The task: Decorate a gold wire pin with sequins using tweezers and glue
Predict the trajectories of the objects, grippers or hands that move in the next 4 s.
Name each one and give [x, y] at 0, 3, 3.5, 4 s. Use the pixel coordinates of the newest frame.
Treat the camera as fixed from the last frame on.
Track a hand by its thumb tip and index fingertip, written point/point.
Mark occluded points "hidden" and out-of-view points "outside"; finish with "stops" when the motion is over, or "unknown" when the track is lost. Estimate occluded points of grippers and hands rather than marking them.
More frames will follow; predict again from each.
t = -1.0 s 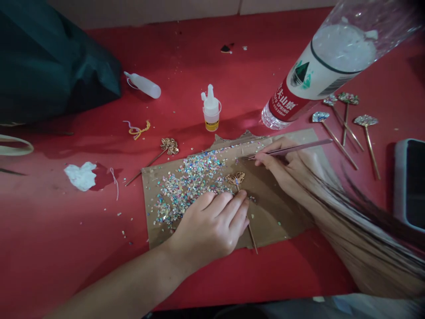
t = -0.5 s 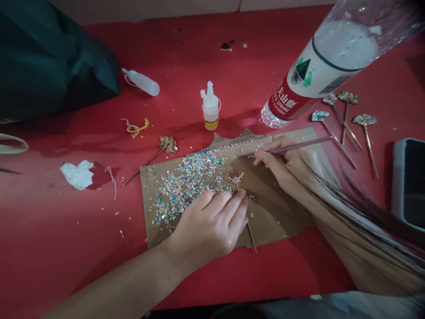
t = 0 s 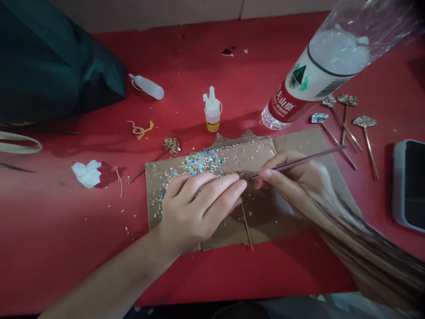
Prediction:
metal tweezers: [296, 162] hidden hidden [285, 169]
left hand: [233, 198]/[243, 186] [245, 221]/[244, 214] [245, 222]/[245, 214] [244, 221]/[248, 212]

